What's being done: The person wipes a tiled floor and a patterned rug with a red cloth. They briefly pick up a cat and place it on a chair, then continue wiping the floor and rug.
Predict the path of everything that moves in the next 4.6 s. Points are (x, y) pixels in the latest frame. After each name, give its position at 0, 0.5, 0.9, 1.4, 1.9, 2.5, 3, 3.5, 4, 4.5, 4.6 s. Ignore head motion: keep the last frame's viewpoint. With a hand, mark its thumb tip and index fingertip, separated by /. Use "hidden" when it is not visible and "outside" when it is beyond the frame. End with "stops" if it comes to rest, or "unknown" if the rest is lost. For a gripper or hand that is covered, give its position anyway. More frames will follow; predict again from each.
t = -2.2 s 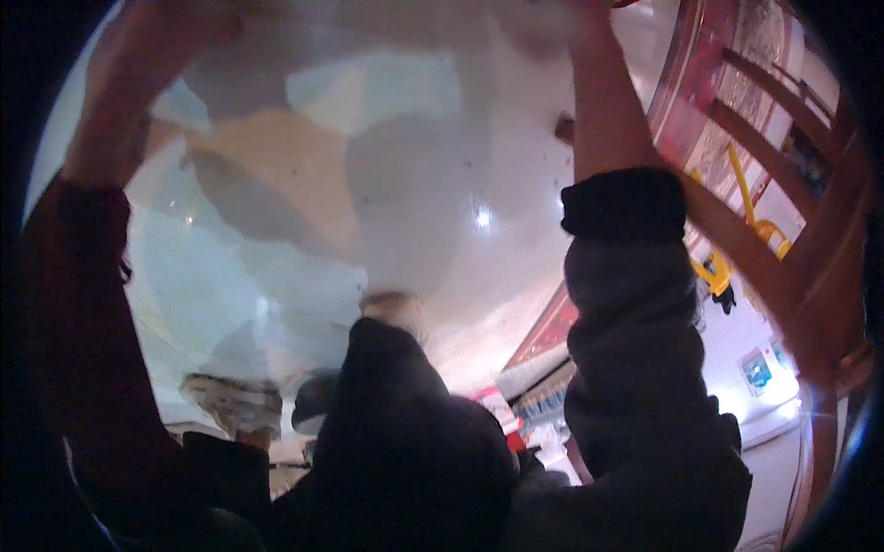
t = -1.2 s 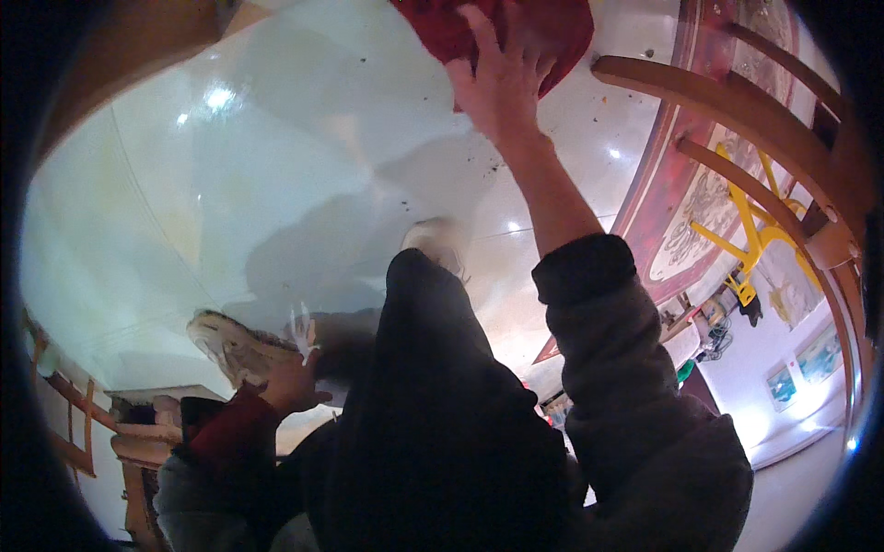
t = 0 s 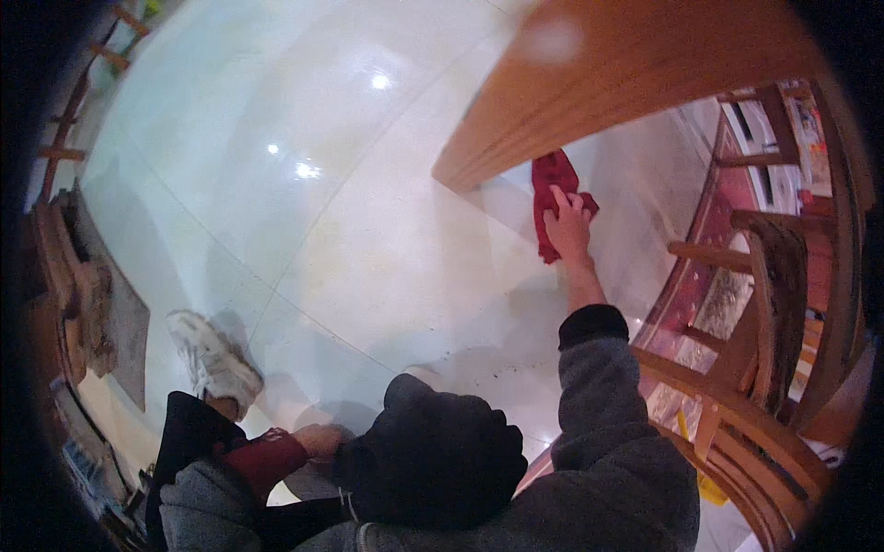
red cloth: (559, 200) (498, 237) (318, 321) (364, 195) (282, 366) (257, 375) (271, 310) (289, 465) (289, 426) (239, 351) (237, 350)
left hand: (342, 458)/(349, 446) (335, 467)/(336, 462) (320, 393)/(318, 386) (257, 357)/(250, 340) (289, 423)/(267, 393) (234, 409)/(224, 397) (233, 480)/(217, 468) (202, 527)/(191, 519) (257, 512)/(248, 505) (297, 487)/(287, 474) (291, 485)/(283, 473)
right hand: (550, 208)/(556, 184) (483, 258)/(490, 230) (327, 334)/(315, 317) (323, 214)/(346, 178) (311, 419)/(279, 401) (292, 324)/(274, 328) (284, 327)/(273, 295) (297, 444)/(286, 434) (275, 412)/(278, 403) (268, 362)/(241, 333) (261, 363)/(231, 331)

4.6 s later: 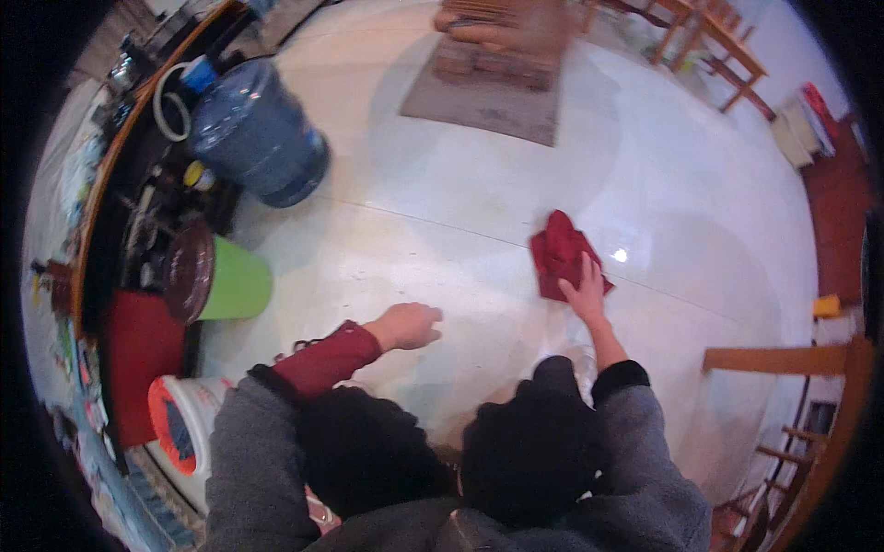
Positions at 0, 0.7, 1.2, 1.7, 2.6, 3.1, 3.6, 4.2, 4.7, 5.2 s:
red cloth: (565, 257) (426, 314) (396, 247) (401, 340) (397, 293) (447, 344) (540, 334) (567, 323) (532, 330) (551, 486)
left hand: (437, 337)/(435, 322) (431, 353)/(430, 313) (402, 276)/(408, 248) (428, 375)/(430, 346) (426, 326)/(418, 296) (395, 382)/(403, 360) (490, 377)/(512, 348) (425, 315)/(432, 282) (431, 367)/(449, 335) (427, 379)/(457, 359)
right hand: (560, 282)/(586, 251) (452, 313)/(444, 298) (583, 405)/(580, 410) (485, 417)/(490, 412) (534, 478)/(531, 475) (459, 400)/(433, 380) (521, 367)/(524, 340) (548, 332)/(569, 312) (523, 354)/(526, 325) (528, 498)/(553, 484)

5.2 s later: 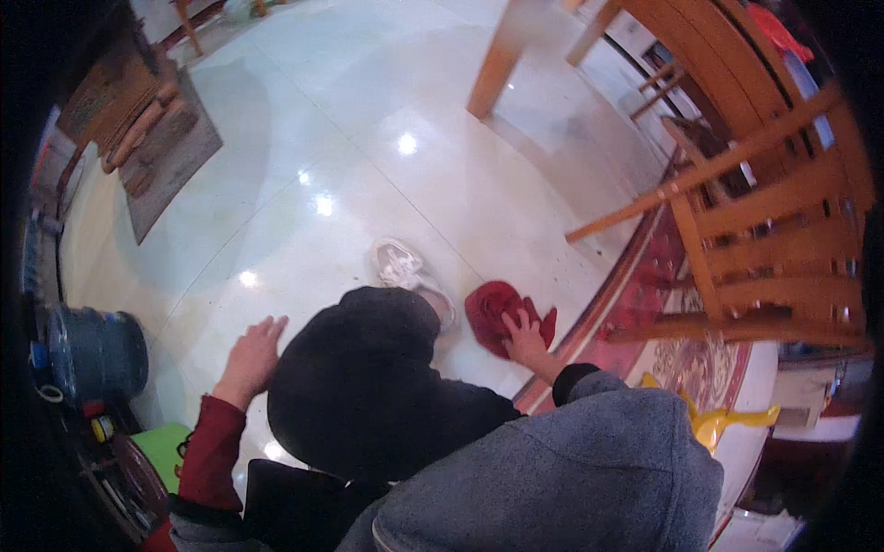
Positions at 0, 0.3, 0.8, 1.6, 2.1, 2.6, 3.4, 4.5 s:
red cloth: (506, 317) (508, 340) (508, 251) (428, 424) (387, 391) (374, 325) (402, 357) (377, 310)
left hand: (279, 356)/(279, 321) (262, 322)/(263, 279) (334, 359)/(339, 312) (371, 407)/(363, 392) (348, 414)/(338, 402) (310, 348)/(309, 341) (362, 383)/(360, 385) (353, 386)/(352, 372)
right hand: (505, 345)/(504, 314) (506, 360)/(502, 334) (523, 248)/(515, 235) (467, 407)/(420, 407) (422, 361)/(416, 348) (432, 337)/(434, 322) (439, 346)/(443, 333) (455, 310)/(451, 301)

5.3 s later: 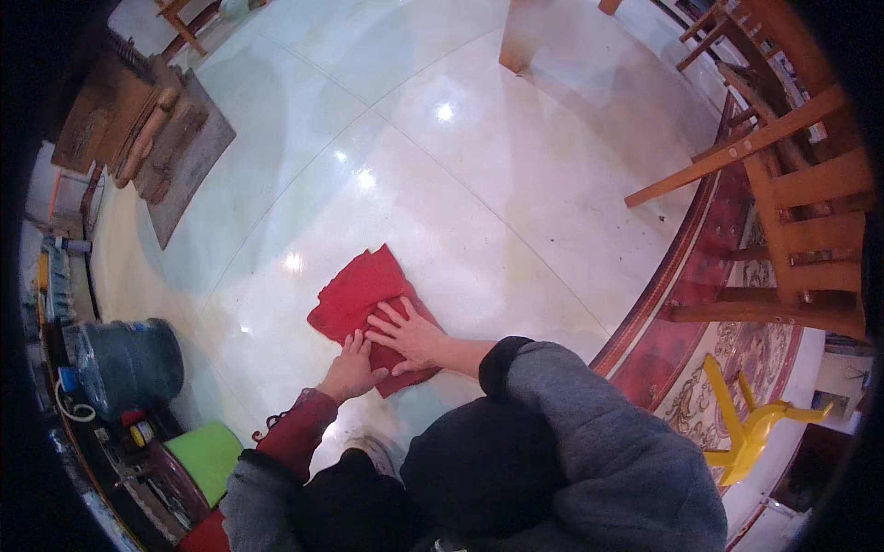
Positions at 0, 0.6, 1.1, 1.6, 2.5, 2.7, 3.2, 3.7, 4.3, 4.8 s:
red cloth: (373, 315) (562, 210) (613, 310) (421, 313) (518, 238) (513, 245) (500, 238) (314, 373) (386, 329) (287, 385)
left hand: (386, 373)/(363, 332) (430, 299)/(425, 272) (443, 339)/(437, 309) (406, 376)/(380, 348) (423, 416)/(415, 409) (393, 419)/(365, 406) (392, 429)/(374, 417) (352, 458)/(325, 451) (373, 440)/(351, 426) (343, 478)/(320, 470)
right hand: (393, 373)/(366, 331) (536, 221)/(565, 197) (583, 323)/(616, 300) (439, 365)/(413, 327) (521, 262)/(515, 231) (513, 274)/(524, 235) (474, 270)/(495, 229) (345, 407)/(316, 386) (412, 341)/(395, 320) (314, 412)/(289, 395)

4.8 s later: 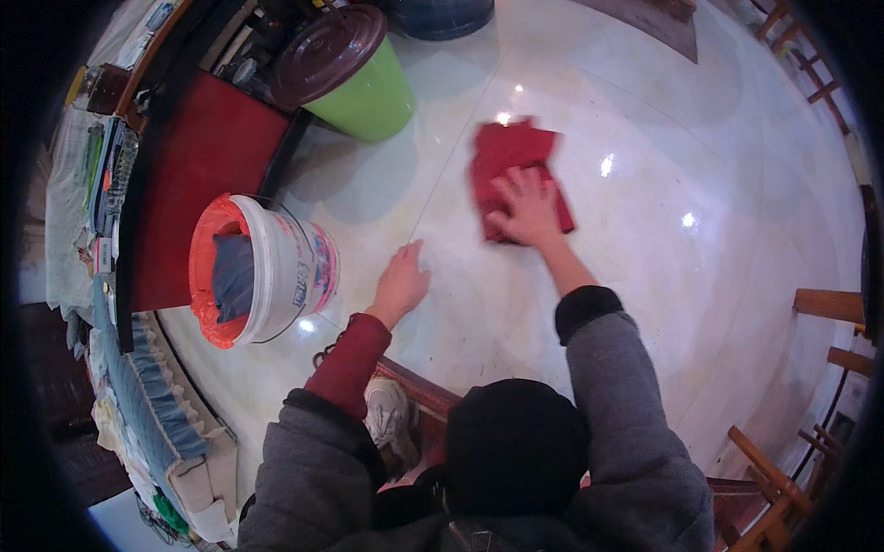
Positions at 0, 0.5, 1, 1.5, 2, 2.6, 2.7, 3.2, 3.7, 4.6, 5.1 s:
red cloth: (518, 179) (519, 324) (550, 283) (396, 298) (402, 303) (471, 308) (446, 295) (545, 301) (576, 383) (652, 472) (556, 362)
left hand: (425, 275)/(419, 243) (482, 370)/(492, 332) (541, 333)/(555, 300) (401, 356)/(398, 318) (437, 343)/(431, 294) (487, 343)/(487, 309) (461, 323)/(452, 286) (558, 335)/(552, 310) (493, 405)/(517, 386) (576, 399)/(582, 383) (516, 356)/(521, 338)
right hand: (496, 219)/(503, 184) (527, 365)/(523, 335) (541, 320)/(558, 283) (491, 370)/(478, 347) (526, 410)/(521, 385) (509, 490)/(512, 461) (507, 488)/(510, 460) (542, 480)/(548, 456) (535, 407)/(561, 377) (644, 463)/(655, 468) (530, 384)/(538, 364)

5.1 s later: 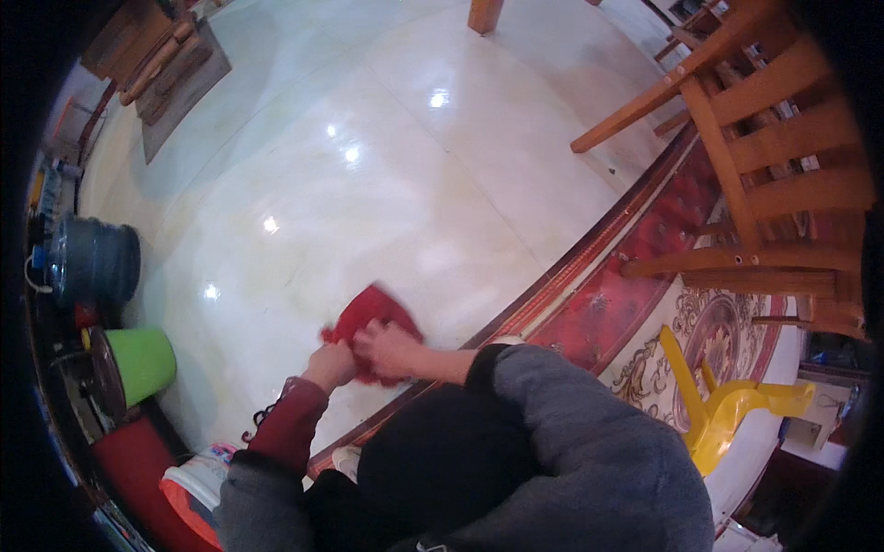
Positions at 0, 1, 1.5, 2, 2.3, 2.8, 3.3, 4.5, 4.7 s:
red cloth: (373, 331) (542, 208) (633, 198) (486, 275) (382, 387) (477, 215) (387, 408) (358, 419) (411, 293)
left hand: (349, 364)/(343, 351) (413, 336)/(405, 336) (413, 322)/(403, 326) (394, 348)/(385, 333) (368, 397)/(355, 380) (358, 413)/(348, 402) (376, 434)/(357, 424) (392, 452)/(373, 444) (408, 439)/(397, 428)
right hand: (381, 364)/(366, 349) (537, 234)/(539, 201) (624, 201)/(639, 191) (473, 286)/(479, 265) (386, 388)/(371, 374) (457, 226)/(470, 204) (414, 414)/(394, 411) (391, 413)/(367, 416) (433, 314)/(419, 293)

